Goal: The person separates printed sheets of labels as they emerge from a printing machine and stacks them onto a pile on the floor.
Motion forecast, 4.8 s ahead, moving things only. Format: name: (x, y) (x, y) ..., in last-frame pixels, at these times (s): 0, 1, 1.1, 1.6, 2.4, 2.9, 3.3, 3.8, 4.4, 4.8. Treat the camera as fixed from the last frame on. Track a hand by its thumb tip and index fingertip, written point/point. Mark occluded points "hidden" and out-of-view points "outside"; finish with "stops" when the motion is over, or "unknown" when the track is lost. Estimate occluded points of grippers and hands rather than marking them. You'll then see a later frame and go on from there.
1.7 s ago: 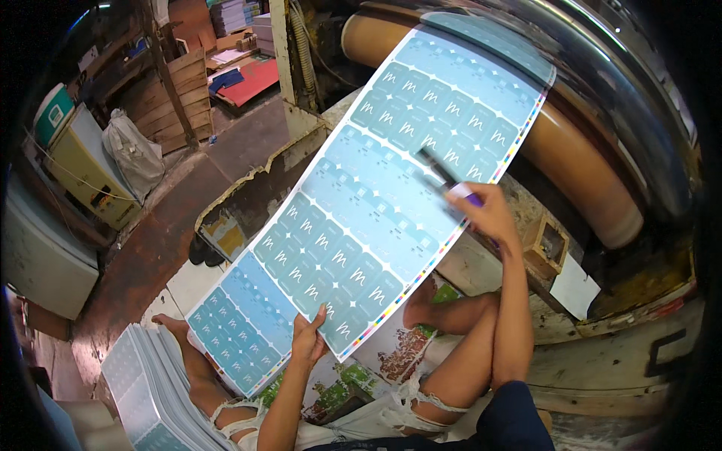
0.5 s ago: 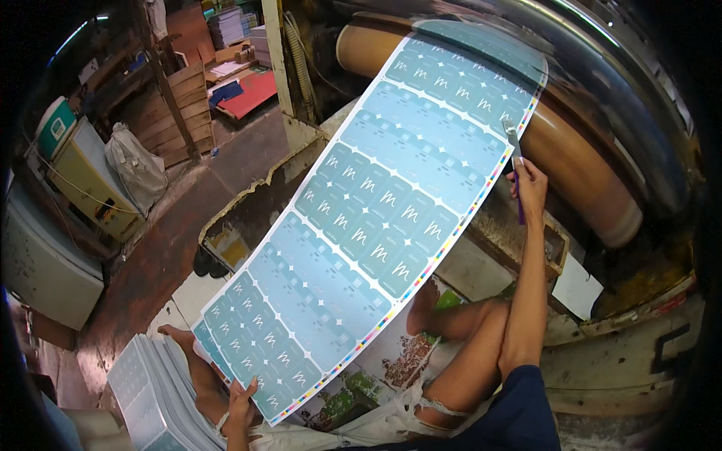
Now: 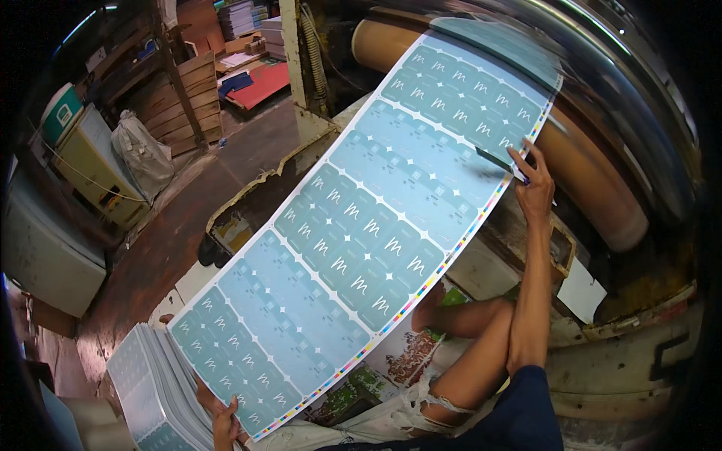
knife with purple handle: (513, 171) (459, 198) (448, 210) (401, 271) (375, 296) (513, 197) (537, 186) (511, 204) (495, 184) (474, 184)
teal printed label sheet: (329, 262) (290, 286) (288, 287) (290, 288) (232, 355) (232, 355) (232, 355) hidden hidden hidden
teal printed label sheet: (474, 96) (448, 138) (437, 153) (396, 215) (318, 318) (354, 250) (352, 251) (334, 281) (328, 292) (278, 311)
teal printed label sheet: hidden hidden hidden hidden hidden hidden hidden (460, 109) (461, 123) (454, 121)
left hand: (237, 398)/(230, 383) (223, 366)/(215, 356) (221, 368)/(211, 363) (273, 387)/(228, 363) (331, 325)/(332, 315) (300, 342)/(302, 333) (279, 360)/(278, 349) (248, 399)/(248, 389) (243, 409)/(240, 399) (207, 408)/(200, 416)
right hand: (524, 179)/(513, 145) (470, 209)/(469, 206) (455, 223)/(460, 222) (419, 281)/(428, 270) (385, 316)/(386, 306) (511, 193)/(507, 190) (539, 176)/(539, 169) (513, 194)/(511, 191) (516, 196)/(499, 173) (487, 196)/(474, 182)

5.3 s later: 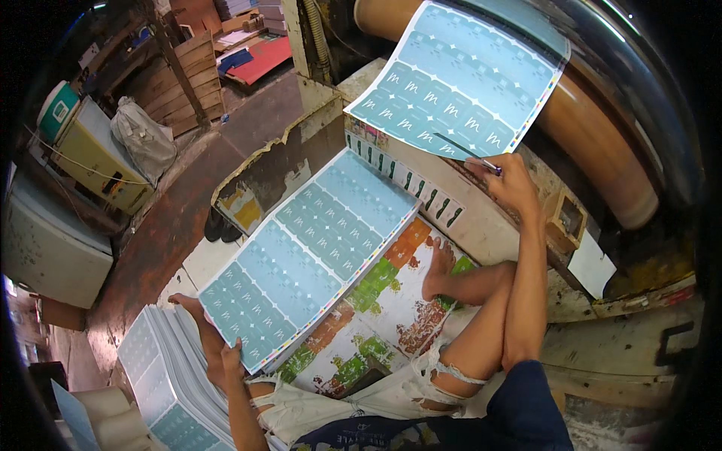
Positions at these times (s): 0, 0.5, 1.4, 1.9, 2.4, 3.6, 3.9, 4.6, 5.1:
knife with purple handle: (473, 156) (438, 185) (375, 270) (405, 166) (512, 66) (609, 227) (603, 247) (434, 122) outside
teal printed label sheet: (307, 250) (306, 250) (278, 220) (278, 220) hidden hidden hidden hidden hidden
teal printed label sheet: (463, 85) (458, 89) (435, 119) (429, 113) (410, 125) (349, 184) (347, 220) (228, 283) (187, 245)
teal printed label sheet: hidden hidden hidden hidden hidden (471, 23) (477, 44) (412, 44) outside
left hand: (240, 338)/(238, 334) (289, 358)/(234, 331) (331, 239)/(343, 235) (320, 253)/(314, 253) (283, 275)/(279, 268) (236, 301)/(219, 313) (272, 335)/(247, 342) (129, 370)/(132, 370) (93, 337)/(95, 347)
right hand: (487, 175)/(475, 163) (453, 197)/(453, 190) (405, 270)/(407, 260) (585, 388)/(386, 161) (664, 219)/(490, 62) (598, 222)/(598, 229) (595, 237)/(595, 247) (428, 114)/(432, 115) outside

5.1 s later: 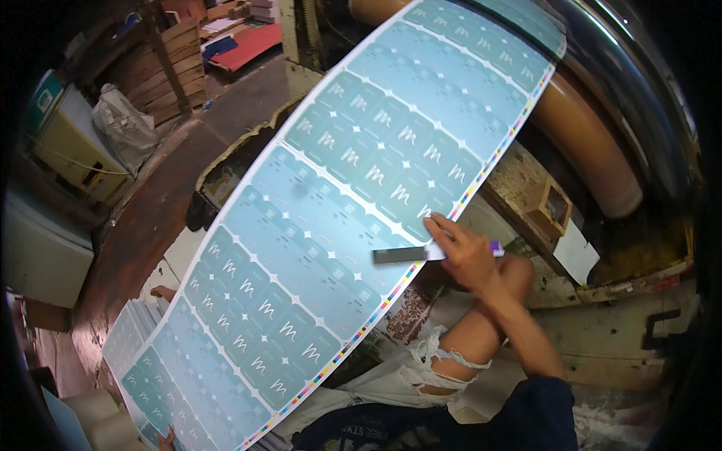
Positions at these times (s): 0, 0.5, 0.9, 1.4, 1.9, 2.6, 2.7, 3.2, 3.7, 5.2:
knife with purple handle: (434, 253) (451, 371) (409, 403) (372, 423) (508, 312) (484, 309) (483, 304) (482, 307) (459, 322) (449, 421)
teal printed label sheet: (248, 333) (306, 339) (321, 331) (315, 403) hidden hidden hidden hidden hidden hidden
teal printed label sheet: (426, 107) (467, 303) (424, 345) (408, 324) (376, 324) (350, 333) (348, 336) (328, 348) (322, 330) (412, 429)
teal printed label sheet: hidden hidden hidden hidden (491, 247) (472, 299) (474, 295) (483, 280) (472, 292) (497, 352)
left hand: (195, 431)/(186, 432) (250, 407)/(239, 403) (277, 388)/(273, 383) (357, 399)/(349, 387) (322, 412)/(314, 400) (304, 426)/(293, 417) (304, 426)/(292, 418) (285, 427)/(273, 421) (294, 402)/(274, 401) (383, 442)/(383, 417)
right hand: (450, 246)/(431, 221) (453, 371)/(447, 363) (417, 404)/(412, 398) (384, 422)/(374, 416) (511, 310)/(511, 300) (496, 310)/(495, 300) (496, 310)/(487, 300) (488, 319)/(482, 310) (466, 334)/(460, 326) (453, 417)/(451, 411)

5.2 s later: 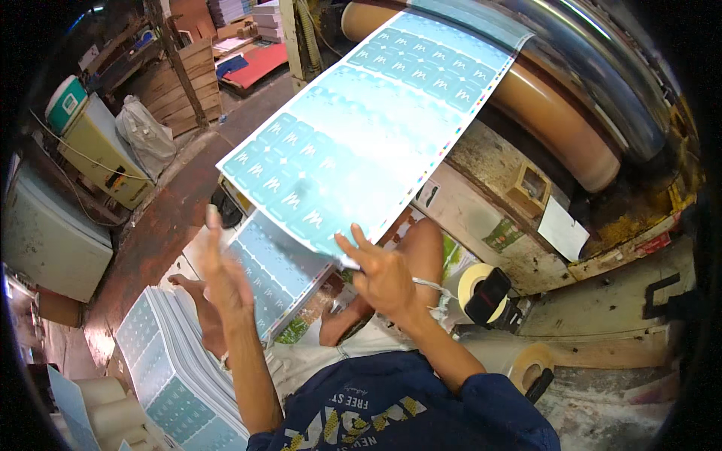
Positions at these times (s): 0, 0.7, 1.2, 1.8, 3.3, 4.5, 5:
knife with purple handle: (347, 264) (517, 260) (562, 205) (496, 102) (384, 150) (336, 256) (482, 307)
teal printed label sheet: (378, 118) (347, 127) (341, 136) (305, 179) (272, 244) (232, 240) hidden
teal printed label sheet: hidden hidden hidden (440, 35) (348, 93) (352, 117) (313, 166)
left hand: (214, 232)/(240, 223) (257, 235)/(247, 224) (237, 256)/(228, 249) (214, 301)/(188, 289) (213, 326)/(207, 321) (274, 193)/(273, 190) (219, 265)/(215, 256)
right hand: (362, 267)/(339, 233) (488, 266)/(524, 264) (559, 183)/(557, 197) (499, 94)/(495, 93) (403, 162)/(381, 148) (363, 270)/(352, 251) (460, 294)/(478, 295)

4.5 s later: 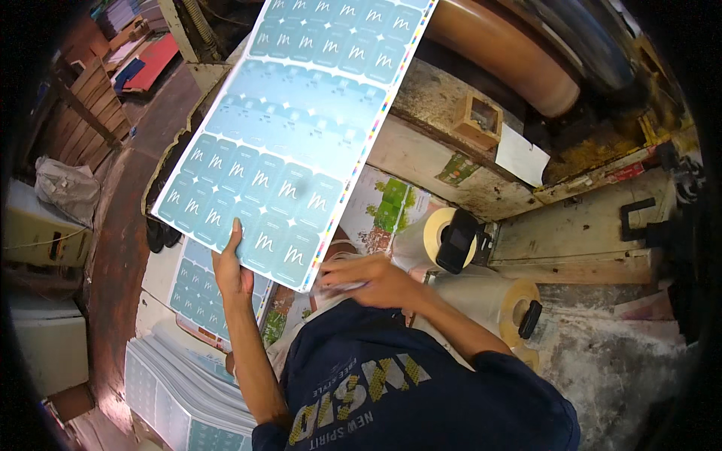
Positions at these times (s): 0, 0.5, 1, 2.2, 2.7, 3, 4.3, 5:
knife with purple handle: (322, 276) (463, 269) (475, 249) (392, 127) (382, 113) (361, 152) (297, 337) (456, 96)
teal printed label sheet: (299, 118) (253, 200) (252, 196) (247, 261) (248, 273) (224, 272) (190, 377) (190, 377)
teal printed label sheet: hidden hidden hidden (342, 41) (344, 47) (307, 54) (282, 165) (283, 155)
left hand: (235, 225)/(231, 216) (203, 310)/(194, 298) (196, 336)/(188, 330) (212, 388)/(207, 380) (220, 396)/(211, 396) (203, 379)/(197, 379) (231, 322)/(247, 292) (242, 337)/(235, 325)
right hand: (352, 281)/(337, 268) (440, 262)/(457, 257) (478, 237)/(471, 242) (404, 126)/(392, 103) (404, 117)/(384, 109) (379, 156)/(357, 143) (313, 332)/(286, 315) (458, 88)/(451, 81)

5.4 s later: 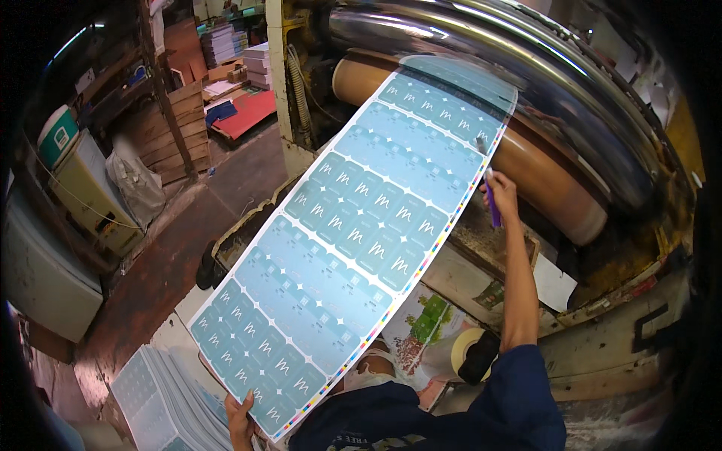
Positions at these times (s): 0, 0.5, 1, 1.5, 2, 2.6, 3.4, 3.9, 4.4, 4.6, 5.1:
knife with purple handle: (489, 180) (481, 176) (498, 132) (481, 186) (450, 217) (437, 264) (467, 221) (563, 109) (491, 179) (477, 184) (482, 146)
teal printed label sheet: (333, 254) (316, 286) (289, 314) (291, 289) (304, 285) (228, 274) (228, 274) (228, 274) hidden hidden hidden
teal printed label sheet: (446, 107) (443, 117) (441, 109) (421, 116) (418, 142) (417, 150) (408, 147) (431, 120) (339, 258) (326, 268) (325, 263)
left hand: (253, 395)/(247, 382) (237, 418)/(227, 405) (223, 426)/(215, 417) (234, 372)/(224, 362) (279, 396)/(231, 379) (338, 300)/(329, 284) (338, 246)/(322, 240) (302, 262)/(288, 259) (243, 381)/(235, 371) (236, 385)/(227, 376) (230, 387)/(220, 380)
right hand: (489, 172)/(484, 175) (496, 180)/(489, 150) (487, 150)/(484, 141) (459, 176)/(465, 202) (423, 218)/(429, 240) (403, 274)/(404, 262) (477, 239)/(463, 233) (565, 98)/(557, 100) (492, 165)/(487, 173) (476, 176)/(472, 181) (501, 153)/(485, 138)

